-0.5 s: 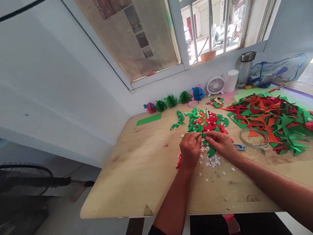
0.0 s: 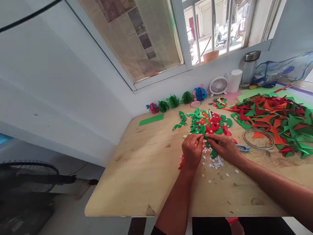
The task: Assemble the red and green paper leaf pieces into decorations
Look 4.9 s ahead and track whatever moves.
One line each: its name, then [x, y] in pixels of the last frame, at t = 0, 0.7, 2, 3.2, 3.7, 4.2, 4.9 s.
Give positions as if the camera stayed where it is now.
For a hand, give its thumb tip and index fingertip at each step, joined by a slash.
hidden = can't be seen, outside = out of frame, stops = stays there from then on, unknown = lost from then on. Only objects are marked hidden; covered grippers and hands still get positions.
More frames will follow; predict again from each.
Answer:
green paper leaf assembly: [209, 146] [209, 145] [209, 145] [209, 140] [205, 137] [204, 135] [205, 134]
left hand: [203, 138]/[205, 136] [201, 138]/[203, 136] [200, 137]/[202, 137] [209, 141]/[208, 141] [203, 137]/[202, 138] [201, 136]/[202, 138] [205, 140]/[206, 139]
right hand: [208, 140]/[204, 139] [208, 139]/[204, 139] [207, 141]/[202, 141] [209, 135]/[209, 136] [207, 140]/[208, 141] [210, 136]/[211, 137] [208, 140]/[212, 144]

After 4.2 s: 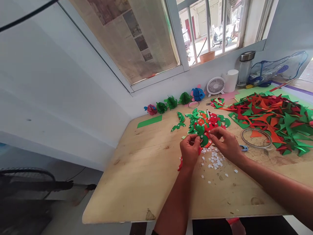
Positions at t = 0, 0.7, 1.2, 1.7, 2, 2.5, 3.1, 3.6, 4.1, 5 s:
green paper leaf assembly: [202, 136] [203, 134] [203, 135] [204, 135] [204, 135] [204, 136] [208, 140] [206, 138] [205, 136] [205, 135]
left hand: [200, 137]/[201, 138] [204, 140]/[205, 140] [204, 140]/[204, 139] [204, 140]/[205, 140] [204, 140]/[205, 140] [203, 139]/[204, 140] [205, 141]/[207, 140] [204, 140]/[204, 140] stops
right hand: [209, 136]/[209, 137] [207, 140]/[210, 145] [207, 140]/[208, 143] [208, 140]/[209, 144] [207, 141]/[209, 144] [207, 140]/[207, 143] [208, 141]/[211, 145] [207, 141]/[209, 144] stops

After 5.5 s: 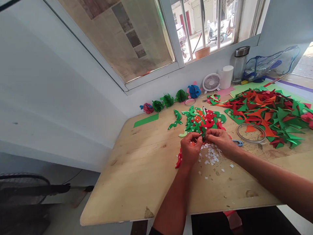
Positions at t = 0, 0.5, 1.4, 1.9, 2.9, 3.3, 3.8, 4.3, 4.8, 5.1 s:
green paper leaf assembly: [202, 133] [196, 132] [195, 132] [198, 133] [199, 134] [201, 131] [203, 127] stops
left hand: [201, 138]/[202, 138] [194, 134]/[194, 135] [193, 133]/[192, 135] [198, 135]/[197, 136] [199, 134]/[197, 137] [199, 136]/[199, 136] [202, 137]/[201, 136] stops
right hand: [204, 137]/[206, 140] [203, 138]/[205, 141] [202, 136]/[202, 135] [201, 138]/[204, 141] [202, 139]/[205, 142] [203, 135]/[206, 139] [202, 135]/[207, 139] [203, 134]/[209, 138] [203, 135]/[212, 140] [204, 135]/[212, 140]

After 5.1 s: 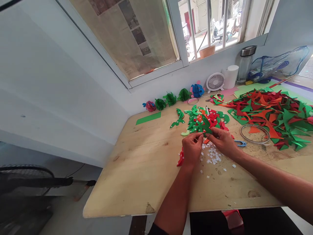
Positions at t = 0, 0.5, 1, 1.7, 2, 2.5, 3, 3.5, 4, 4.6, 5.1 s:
left hand: [203, 136]/[205, 134] [201, 135]/[204, 135] [203, 137]/[206, 135] [202, 136]/[204, 137] [200, 134]/[201, 135] [183, 139]/[187, 139] [182, 137]/[185, 134] [188, 134]/[190, 132] [197, 131]/[196, 130] [197, 130]/[196, 131] [194, 133]/[192, 131]

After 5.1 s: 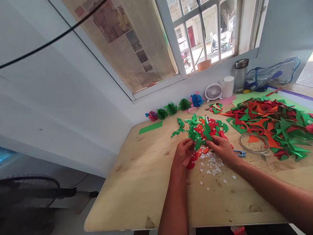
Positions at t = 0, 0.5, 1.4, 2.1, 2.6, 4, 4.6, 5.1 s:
green paper leaf assembly: [200, 136] [201, 140] [200, 141] [200, 140] [201, 141] [204, 138] [205, 140] [203, 143]
left hand: [193, 142]/[192, 140] [196, 143]/[194, 143] [200, 142]/[197, 143] [200, 142]/[197, 143] [200, 141]/[196, 143] [201, 140]/[199, 137] [205, 142]/[203, 138] [202, 141]/[201, 143]
right hand: [206, 141]/[210, 147] [202, 147]/[206, 152] [201, 150]/[207, 154] [201, 150]/[204, 153] [201, 150]/[205, 153] [206, 140]/[205, 145] [205, 141]/[211, 148] [203, 143]/[211, 150]

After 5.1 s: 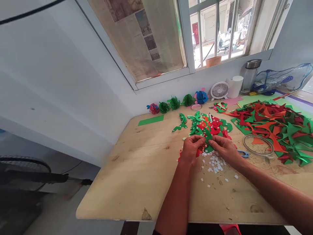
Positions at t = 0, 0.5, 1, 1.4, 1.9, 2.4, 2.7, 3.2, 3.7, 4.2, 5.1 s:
green paper leaf assembly: [208, 141] [206, 140] [206, 142] [204, 142] [204, 143] [204, 143] [203, 143] [204, 145] [205, 146] [210, 146] [213, 147]
left hand: [207, 139]/[205, 140] [204, 138]/[201, 136] [207, 139]/[204, 139] [201, 137]/[200, 137] [202, 137]/[199, 138] [201, 136]/[199, 139] [202, 137]/[198, 138] [199, 139]/[198, 137] [201, 137]/[200, 139] [207, 138]/[204, 138] [214, 148]/[210, 148]
right hand: [208, 141]/[215, 149] [207, 142]/[215, 149] [207, 143]/[214, 150] [206, 146]/[214, 152] [205, 147]/[214, 153] [205, 147]/[214, 154] [205, 147]/[213, 155] [204, 149]/[213, 156] [206, 146]/[209, 153] [209, 140]/[215, 149] [211, 137]/[212, 144]

